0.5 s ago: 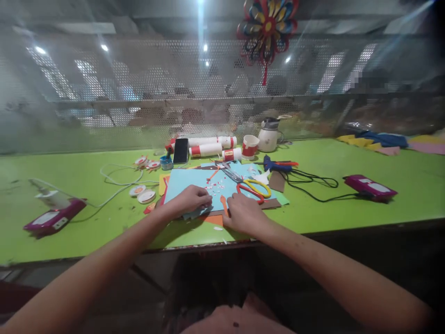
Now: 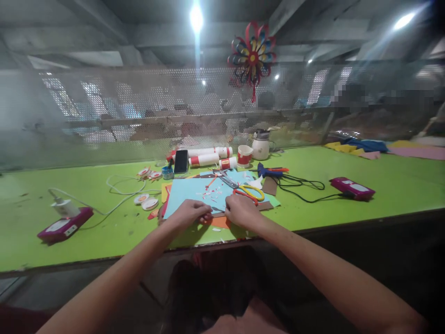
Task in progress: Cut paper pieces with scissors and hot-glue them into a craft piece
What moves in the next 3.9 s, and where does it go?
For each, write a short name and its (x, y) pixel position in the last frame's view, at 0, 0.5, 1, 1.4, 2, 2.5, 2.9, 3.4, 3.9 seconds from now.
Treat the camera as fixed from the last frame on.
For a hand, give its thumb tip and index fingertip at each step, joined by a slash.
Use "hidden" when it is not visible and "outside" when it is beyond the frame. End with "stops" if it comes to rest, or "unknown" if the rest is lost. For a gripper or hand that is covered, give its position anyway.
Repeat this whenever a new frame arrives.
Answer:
orange paper cutout: (219, 204) (216, 201) (218, 191) (216, 187) (217, 192) (217, 191) (224, 178) (222, 189) (223, 187)
left hand: (215, 206)/(212, 214) (217, 190)/(217, 197) (223, 190)/(222, 196) (221, 186)/(222, 192) (221, 191)/(222, 196) (223, 195)/(219, 200) (216, 195)/(214, 199) (143, 198)/(142, 195) (150, 212)/(149, 215)
right hand: (226, 211)/(227, 204) (216, 204)/(219, 200) (218, 181)/(217, 183) (216, 180)/(217, 183) (217, 187)/(218, 189) (216, 185)/(221, 188) (225, 171)/(228, 173) (219, 182)/(224, 185) (221, 180)/(225, 183)

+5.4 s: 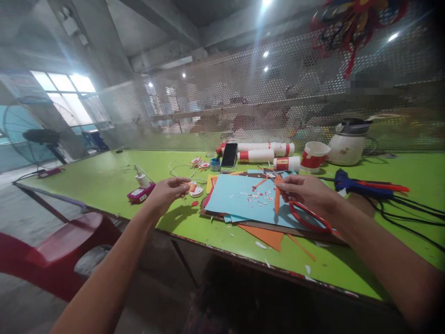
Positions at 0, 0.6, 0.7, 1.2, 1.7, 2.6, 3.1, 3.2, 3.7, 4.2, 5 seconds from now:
orange paper cutout: (277, 195) (284, 184) (283, 185) (278, 189) (274, 193) (262, 181) (261, 179) (260, 179) (259, 177) (266, 184) (266, 185)
small red and gold printed paper piece: (193, 187) (273, 176) (277, 180) (276, 189) (278, 192) (268, 179) (265, 176) (265, 175) (264, 175) (272, 183) (273, 185)
blue hot glue gun: (358, 186) (358, 186) (358, 186) (358, 186) (358, 186) (350, 182) (355, 181) (369, 173) (344, 162) (318, 175) (316, 178)
left hand: (192, 186)/(191, 182) (273, 179)/(266, 177) (276, 182)/(269, 181) (281, 188)/(272, 189) (282, 191)/(272, 192) (268, 179)/(262, 182) (266, 177)/(260, 179) (265, 177)/(259, 179) (264, 177)/(259, 178) (271, 184)/(266, 184) (271, 184)/(266, 185)
right hand: (276, 185)/(283, 190) (286, 175)/(290, 179) (287, 174)/(290, 179) (278, 181)/(283, 185) (275, 184)/(279, 187) (352, 180)/(353, 175) (356, 184)/(358, 180) (364, 178)/(366, 173) (338, 182)/(332, 189) (316, 193)/(319, 200) (317, 197)/(325, 204)

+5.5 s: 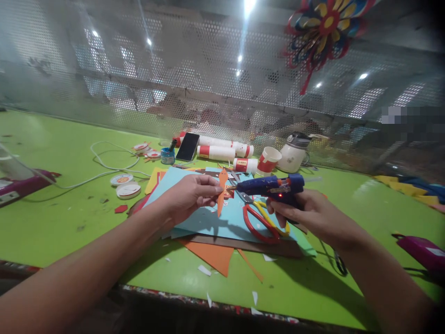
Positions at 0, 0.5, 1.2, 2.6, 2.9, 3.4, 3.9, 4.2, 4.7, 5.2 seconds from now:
orange paper cutout: (222, 192) (221, 192) (221, 192) (222, 195) (219, 193) (220, 192) (221, 193) (222, 195) (228, 204) (235, 209)
small red and gold printed paper piece: (229, 193) (228, 192) (228, 192) (229, 195) (227, 191) (228, 191) (228, 192) (229, 194) (235, 203) (240, 211)
blue hot glue gun: (275, 186) (274, 187) (275, 185) (272, 188) (273, 192) (308, 166) (289, 189) (292, 191) (298, 196) (298, 196)
left hand: (226, 191)/(222, 192) (225, 190)/(220, 191) (224, 191)/(221, 190) (226, 194)/(221, 195) (223, 192)/(219, 193) (224, 191)/(220, 192) (227, 193)/(220, 192) (226, 194)/(221, 194) (233, 204)/(226, 205) (238, 207)/(231, 210)
right hand: (270, 208)/(280, 219) (270, 210)/(283, 223) (270, 207)/(283, 222) (270, 209)/(280, 218) (271, 214)/(271, 215) (297, 177)/(296, 178) (290, 191)/(291, 186) (295, 182)/(294, 177) (233, 187)/(235, 198) (238, 192)/(243, 201)

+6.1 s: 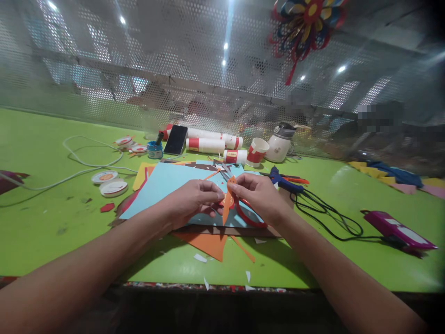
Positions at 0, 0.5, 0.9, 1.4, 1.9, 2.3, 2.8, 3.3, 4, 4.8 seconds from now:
orange paper cutout: (228, 200) (228, 200) (227, 201) (227, 201) (227, 200) (226, 196) (224, 192) stops
small red and gold printed paper piece: (231, 199) (231, 199) (229, 199) (228, 198) (228, 197) (227, 194) (225, 191) stops

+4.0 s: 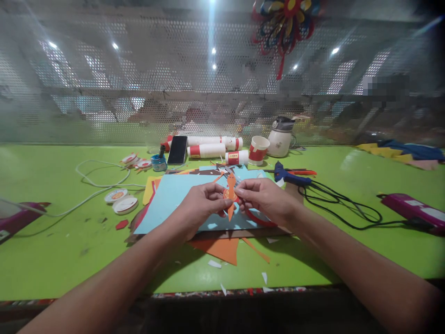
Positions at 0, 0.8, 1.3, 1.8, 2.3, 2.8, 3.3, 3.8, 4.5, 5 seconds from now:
orange paper cutout: (231, 198) (229, 197) (226, 191) (227, 194) (225, 194) (230, 196) (227, 211) (226, 217) (143, 190) (122, 201)
small red and gold printed paper piece: (230, 195) (228, 196) (227, 191) (227, 193) (226, 199) (224, 205) (223, 210) (222, 218) hidden hidden
white paper cup base: (125, 205) (125, 205) (125, 205) (125, 205) (125, 205) (125, 205) (126, 205) (123, 202) (97, 225) (84, 232)
left hand: (242, 201)/(229, 199) (237, 200)/(229, 201) (232, 192)/(226, 197) (228, 190)/(225, 201) (229, 189)/(222, 200) (172, 181)/(179, 174) (121, 216)/(137, 193) (126, 208)/(135, 188) (101, 229)/(112, 204) (83, 237)/(96, 214)
right hand: (232, 192)/(238, 199) (231, 190)/(237, 202) (225, 203)/(228, 210) (222, 206)/(229, 213) (230, 193)/(231, 202) (232, 193)/(241, 202) (227, 205)/(237, 214) (224, 212)/(237, 219) (146, 182)/(150, 184) (117, 196)/(125, 193)

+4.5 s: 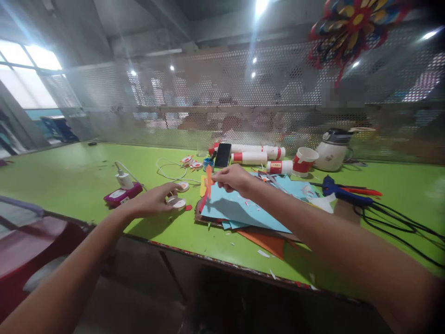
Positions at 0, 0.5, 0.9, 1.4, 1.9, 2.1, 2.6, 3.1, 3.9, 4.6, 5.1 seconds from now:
orange paper cutout: (209, 184) (187, 190) (194, 192) stops
blue hot glue gun: (343, 193) (343, 193) (343, 193) (343, 193) (343, 193) (343, 193) (343, 193) (339, 190) (338, 188) (329, 173) (318, 191)
white paper cup base: (178, 203) (169, 206) (172, 199) (255, 209) (280, 197) (275, 199) (273, 197) (266, 190) (260, 189) (256, 188) (263, 190)
left hand: (183, 206)/(184, 191) (171, 209)/(174, 196) (176, 202)/(179, 188) (254, 217)/(265, 197) (285, 205)/(282, 184) (283, 207)/(275, 188) (281, 204)/(276, 191) (276, 196)/(269, 185) (270, 195)/(262, 184) (252, 181)/(258, 181) (258, 184)/(264, 182)
right hand: (210, 178)/(211, 180) (185, 186)/(188, 184) (193, 172)/(195, 173) (260, 196)/(266, 211) (284, 191)/(288, 200) (281, 191)/(285, 201) (281, 186)/(280, 202) (344, 183)/(345, 180) (342, 192)/(343, 187) (335, 182)/(321, 189) (321, 200)/(321, 213)

